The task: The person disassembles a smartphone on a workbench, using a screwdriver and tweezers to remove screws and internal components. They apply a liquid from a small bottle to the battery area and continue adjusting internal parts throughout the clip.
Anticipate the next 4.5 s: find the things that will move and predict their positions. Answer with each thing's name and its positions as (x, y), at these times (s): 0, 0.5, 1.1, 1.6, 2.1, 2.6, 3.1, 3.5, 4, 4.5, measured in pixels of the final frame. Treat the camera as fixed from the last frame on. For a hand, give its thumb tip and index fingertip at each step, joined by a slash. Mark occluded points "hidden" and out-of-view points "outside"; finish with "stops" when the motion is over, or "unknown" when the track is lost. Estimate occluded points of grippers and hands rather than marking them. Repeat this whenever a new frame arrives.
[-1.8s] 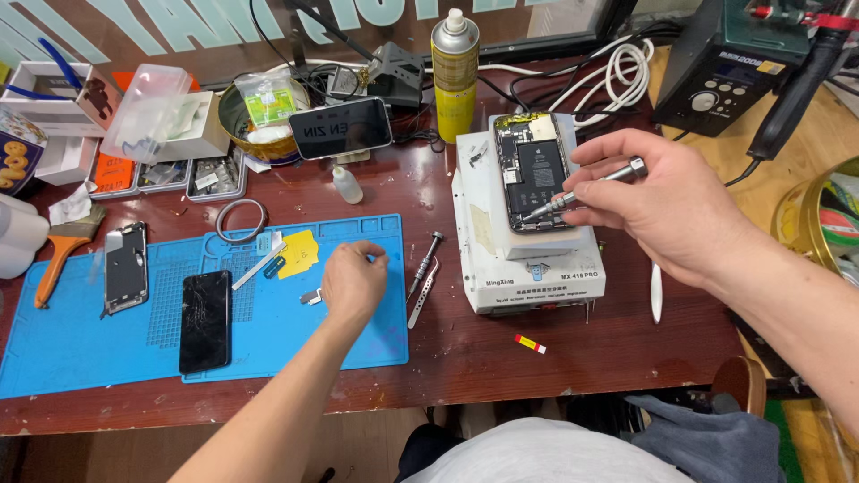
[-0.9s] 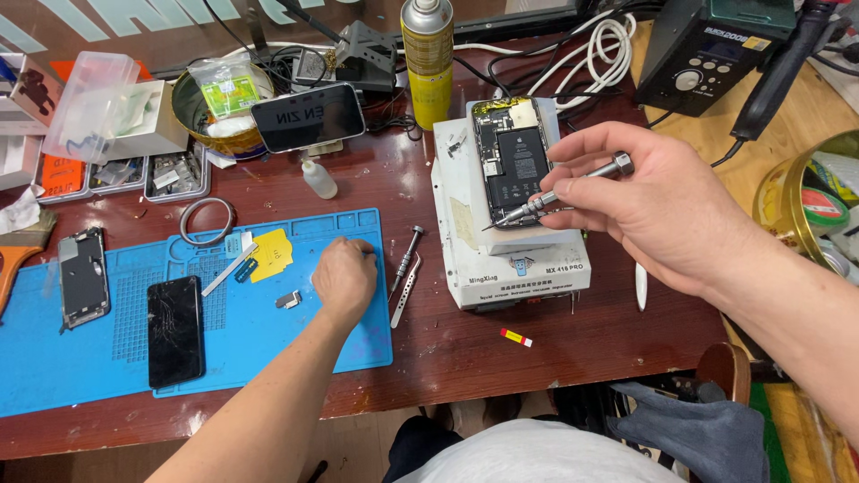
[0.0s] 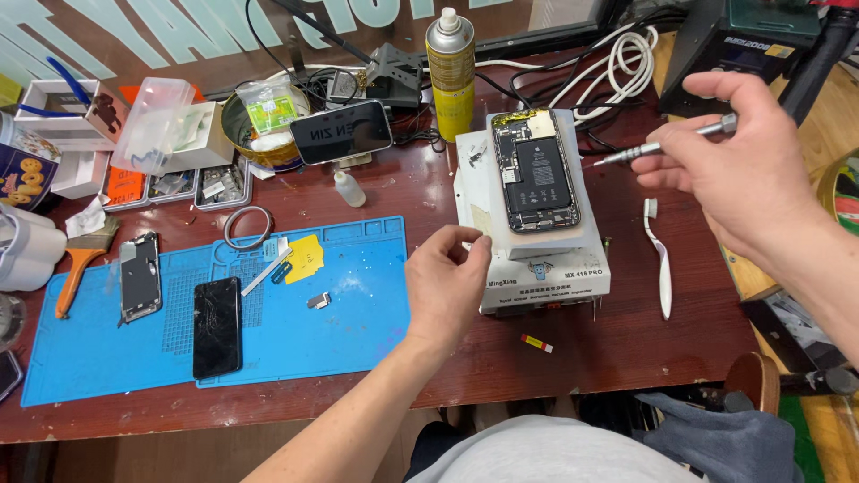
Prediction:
silver precision screwdriver: (664, 142) (644, 170) (616, 193) (625, 206) (628, 258) (630, 256) (630, 256) (653, 258) (648, 247) hidden
left hand: (488, 242)/(482, 241) (528, 236)/(517, 221) (509, 233)/(503, 215) (508, 232)/(505, 217) (514, 232)/(510, 215) (518, 230)/(513, 214) (520, 231)/(515, 215) (522, 232)/(512, 211) (528, 239)/(516, 218) (522, 237)/(502, 202)
right hand: (662, 133)/(688, 87) (641, 154)/(649, 114) (622, 175)/(624, 149) (641, 176)/(635, 145) (585, 207)/(563, 178) (593, 210)/(564, 188) (593, 212)/(565, 187) (588, 214)/(570, 196) (583, 221)/(569, 203) (549, 238)/(540, 214)

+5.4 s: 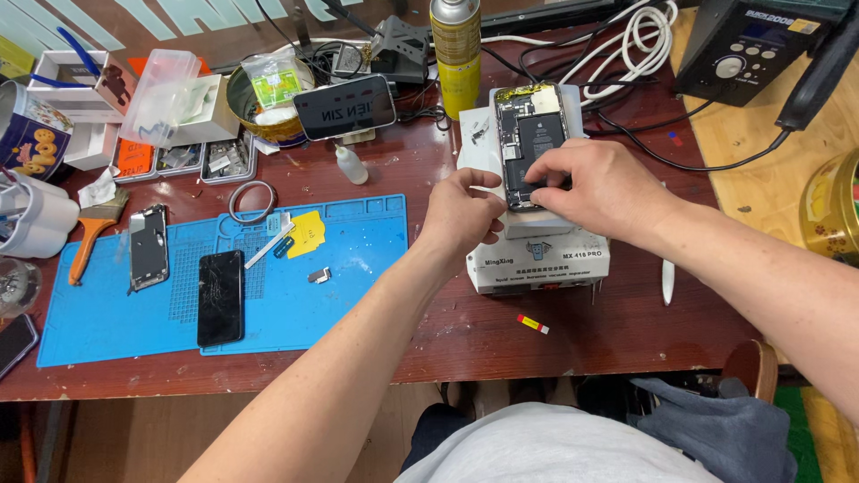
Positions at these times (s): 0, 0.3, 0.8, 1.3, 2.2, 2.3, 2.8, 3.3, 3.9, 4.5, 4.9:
silver precision screwdriver: hidden hidden hidden (635, 247) (605, 243) (605, 243) hidden hidden hidden hidden hidden
curved metal tweezers: hidden hidden hidden hidden (433, 254) (431, 252) (531, 182) (585, 193) (572, 194) stops
left hand: (502, 207)/(499, 186) (505, 207)/(500, 188) (504, 204)/(497, 189) (480, 219)/(476, 214) (428, 267)/(421, 269) (427, 265)/(419, 268) (542, 192)/(538, 206) (522, 200)/(511, 174) (522, 203)/(520, 176) stops
right hand: (537, 198)/(534, 179) (537, 197)/(534, 184) (568, 145)/(566, 124) (617, 218)/(629, 197) (586, 141)/(582, 143) (597, 137)/(590, 144) (543, 215)/(540, 177) (583, 208)/(576, 184) (578, 211)/(570, 192) stops

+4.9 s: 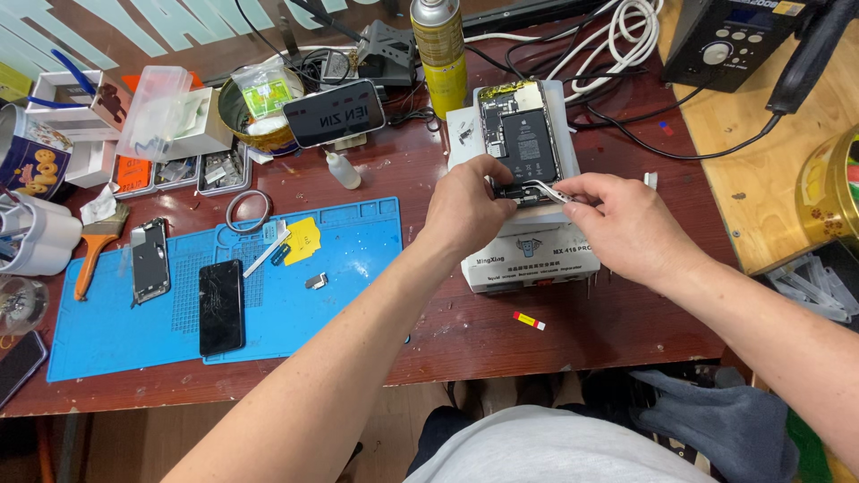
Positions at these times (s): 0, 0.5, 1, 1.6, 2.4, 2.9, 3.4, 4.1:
curved metal tweezers: (550, 192) (552, 192) (555, 192) (566, 193) (546, 201) (541, 201) (537, 200) (526, 202)
left hand: (511, 208)/(506, 183) (511, 209)/(502, 184) (513, 209)/(477, 159) (513, 207)/(480, 161) (496, 202)/(472, 162) (496, 205)/(472, 166) (497, 205)/(472, 168) (494, 203)/(488, 179)
right hand: (566, 209)/(556, 192) (567, 208)/(557, 190) (567, 208)/(556, 190) (574, 205)/(565, 181) (553, 212)/(543, 194) (545, 212)/(534, 197) (541, 211)/(533, 197) (539, 216)/(531, 196)

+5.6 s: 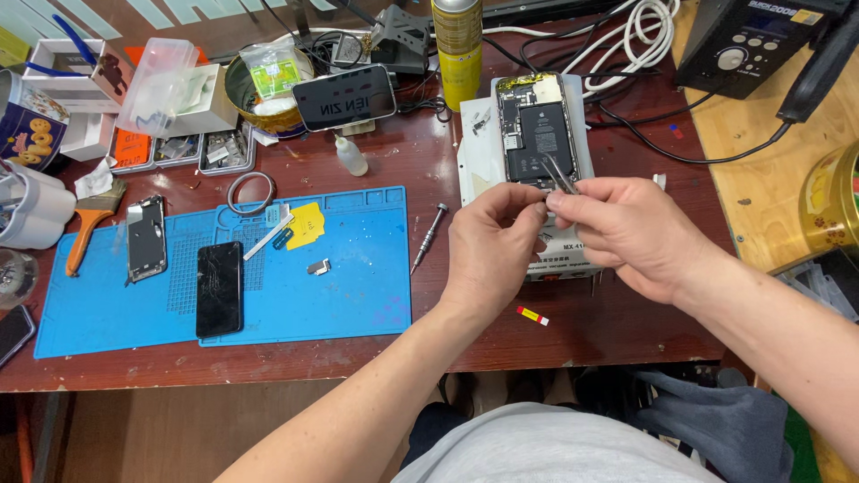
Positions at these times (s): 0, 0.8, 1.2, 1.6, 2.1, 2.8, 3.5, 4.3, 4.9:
curved metal tweezers: (561, 180) (497, 227) (415, 217) (406, 206) (547, 167) (682, 214) (659, 201) (644, 250) (644, 250)
tiny metal phone component: (546, 193) hidden hidden hidden hidden (358, 267) stops
left hand: (542, 203)/(547, 204) (447, 242)/(447, 232) (335, 283)/(336, 282) (354, 272)/(353, 268) (370, 254)/(370, 249) (455, 222)/(453, 210) (449, 219)/(448, 212) (441, 232)/(439, 227) (449, 238)/(438, 236)
right hand: (559, 200)/(557, 216) (519, 227)/(514, 216) (514, 205)/(507, 197) (521, 197)/(516, 193) (606, 170)/(604, 157) (664, 231)/(682, 227) (622, 235)/(635, 231) (622, 242)/(632, 238) (622, 244)/(633, 239)

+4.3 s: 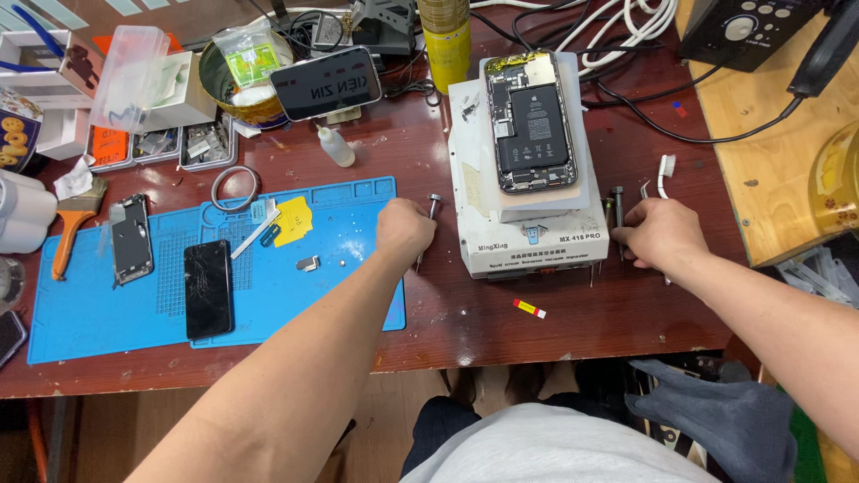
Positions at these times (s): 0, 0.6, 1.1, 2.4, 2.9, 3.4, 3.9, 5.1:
slim gray screwdriver: hidden hidden hidden (604, 85) (546, 142) (530, 136) (498, 147) (530, 139)
left hand: (428, 226)/(427, 220) (437, 231)/(425, 229) (436, 227)/(423, 225) (500, 184)/(488, 164) (504, 192)/(495, 163) (504, 190)/(499, 171) (507, 185)/(501, 172) (507, 189)/(503, 178)
right hand: (614, 233)/(625, 228) (615, 235)/(626, 229) (610, 221)/(622, 216) (608, 95)/outside (542, 150)/(551, 79) (518, 153)/(530, 127) (495, 154)/(482, 123) (528, 145)/(505, 132)

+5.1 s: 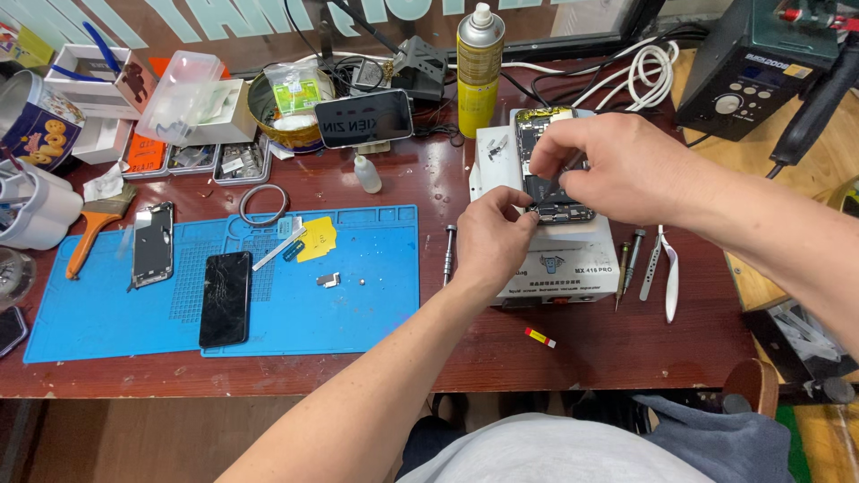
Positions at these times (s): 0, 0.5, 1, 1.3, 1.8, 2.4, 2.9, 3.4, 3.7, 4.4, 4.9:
slim gray screwdriver: (564, 172) (573, 167) (553, 163) (537, 173) (543, 174) (555, 172) (608, 133) (683, 167) (607, 190) hidden hidden
left hand: (532, 217)/(527, 208) (532, 215)/(524, 207) (420, 245)/(417, 244) (355, 288)/(351, 285) (360, 289)/(356, 289) (357, 291)/(352, 289) (353, 288)/(350, 291) (485, 218)/(478, 209) (546, 222)/(532, 198) (545, 220)/(525, 197) (543, 221)/(533, 199)
right hand: (562, 176)/(541, 164) (573, 158)/(563, 144) (551, 156)/(546, 142) (533, 168)/(527, 157) (540, 169)/(532, 158) (552, 165)/(547, 155) (613, 124)/(629, 62) (665, 132)/(657, 87) (592, 199)/(575, 159) (564, 222)/(542, 179) (561, 216)/(540, 174)

